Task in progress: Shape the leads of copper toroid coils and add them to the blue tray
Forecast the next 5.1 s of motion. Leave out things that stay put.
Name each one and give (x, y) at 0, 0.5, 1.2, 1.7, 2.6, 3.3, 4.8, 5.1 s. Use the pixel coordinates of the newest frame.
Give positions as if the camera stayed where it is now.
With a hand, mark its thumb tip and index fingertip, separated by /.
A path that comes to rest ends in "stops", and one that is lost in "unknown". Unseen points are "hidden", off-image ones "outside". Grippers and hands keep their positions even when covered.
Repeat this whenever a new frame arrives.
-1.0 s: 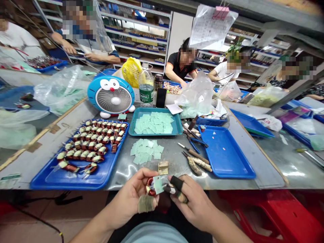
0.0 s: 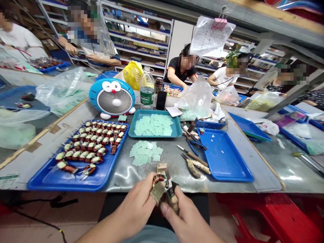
copper toroid coil with green base plate: (159, 181) (157, 182) (154, 173) (154, 174) (152, 170) (143, 160) (175, 188) (178, 182)
pliers with worn taped handles: (171, 192) (169, 194) (168, 188) (168, 188) (164, 181) (180, 189) (191, 191) (199, 183)
left hand: (162, 185)/(162, 190) (160, 184)/(160, 193) (158, 174)/(158, 182) (158, 175)/(158, 185) (155, 173)/(155, 178) (141, 158)/(151, 160) (175, 182)/(182, 189) (174, 183)/(172, 170)
right hand: (162, 205)/(162, 197) (159, 216)/(163, 210) (162, 203)/(158, 194) (164, 204)/(162, 199) (170, 189)/(168, 188) (171, 198)/(173, 196) (174, 199)/(177, 180) (185, 189)/(184, 174)

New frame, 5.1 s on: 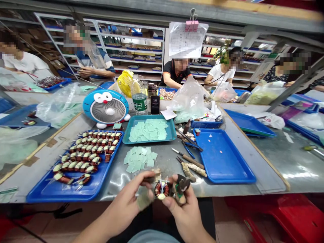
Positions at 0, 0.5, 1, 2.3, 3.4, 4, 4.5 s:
copper toroid coil with green base plate: (162, 190) (155, 185) (140, 169) (131, 169) (128, 171) (132, 176) (133, 178)
pliers with worn taped handles: (180, 190) (172, 186) (171, 172) (171, 178) stops
blue-handled wire cutters: (189, 146) (189, 146) (189, 146) (159, 192) (165, 202) (149, 181) (150, 182)
left hand: (155, 191)/(157, 176) (155, 197)/(157, 176) (137, 170)/(140, 163) (122, 166)/(137, 160) (119, 166)/(134, 162) (124, 172)/(138, 166) (126, 176)/(137, 169)
right hand: (167, 197)/(172, 180) (160, 196)/(163, 177) (177, 169)/(180, 169) (150, 195)/(148, 183) (161, 194)/(150, 201) (151, 186)/(149, 184) (154, 184)/(154, 182)

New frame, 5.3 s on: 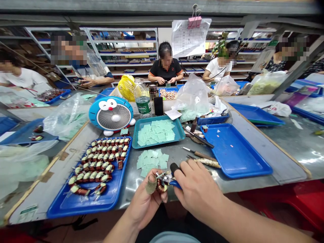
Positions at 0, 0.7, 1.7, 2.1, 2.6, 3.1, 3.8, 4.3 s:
copper toroid coil with green base plate: (161, 184) (169, 177) (158, 172) (157, 171) (155, 171) (157, 172) (155, 173) (169, 180)
blue-handled wire cutters: (171, 180) (185, 178) (204, 135) (196, 136) (197, 136) (195, 142) (193, 137) (196, 149)
left hand: (155, 175)/(164, 176) (158, 174)/(166, 171) (156, 172)/(155, 166) (157, 171)/(157, 165) (156, 172)/(156, 165) (158, 172)/(157, 165) (154, 172)/(156, 165) (173, 193)/(171, 169)
right hand: (178, 182)/(180, 180) (173, 181)/(174, 174) (202, 134)/(200, 133) (193, 138)/(194, 139) (193, 138)/(194, 139) (192, 143)/(190, 141) (187, 146)/(191, 145) (172, 188)/(169, 174)

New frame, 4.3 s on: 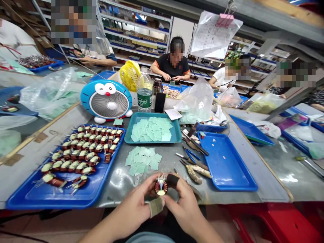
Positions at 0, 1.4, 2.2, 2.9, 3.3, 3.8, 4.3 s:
copper toroid coil with green base plate: (161, 186) (162, 177) (167, 173) (166, 176) (165, 176) (158, 180) (150, 177)
pliers with worn taped handles: (182, 187) (182, 187) (182, 187) (182, 187) (182, 187) (182, 187) (180, 176)
left hand: (164, 203)/(165, 174) (163, 183)/(164, 170) (159, 166)/(166, 168) (160, 189)/(170, 164) (155, 184)/(170, 166) (165, 189)/(166, 174) (152, 169)/(153, 166)
right hand: (163, 195)/(162, 179) (172, 183)/(168, 170) (167, 191)/(165, 177) (168, 194)/(166, 178) (168, 195)/(167, 178) (172, 187)/(164, 187) (179, 183)/(181, 180)

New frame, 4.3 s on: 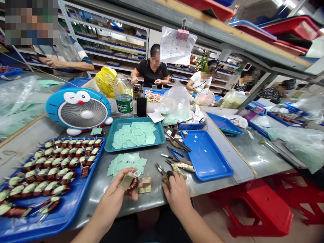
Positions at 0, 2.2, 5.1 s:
copper toroid coil with green base plate: (132, 182) (122, 167) (125, 179)
small mallet with black handle: (180, 144) hidden (177, 183)
left hand: (133, 173)/(136, 171) (121, 154)/(128, 159) (133, 177)/(134, 172)

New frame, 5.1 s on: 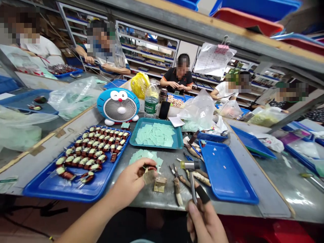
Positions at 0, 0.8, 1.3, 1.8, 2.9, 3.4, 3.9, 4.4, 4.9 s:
copper toroid coil with green base plate: (150, 170) (163, 178) (163, 179) (162, 180) (161, 178) (163, 177) (168, 172) (172, 185) (170, 185)
small mallet with black handle: (193, 189) (186, 183) (191, 183) (197, 184) (203, 170) stops
left hand: (157, 171)/(157, 166) (163, 182)/(166, 172) (164, 184)/(165, 176) (164, 184)/(165, 176) (161, 183)/(163, 179) (162, 183)/(165, 175) (168, 181)/(167, 161) (169, 193)/(176, 176) (169, 194)/(178, 178)
right hand: (187, 203)/(186, 197) (183, 185)/(182, 186) unknown

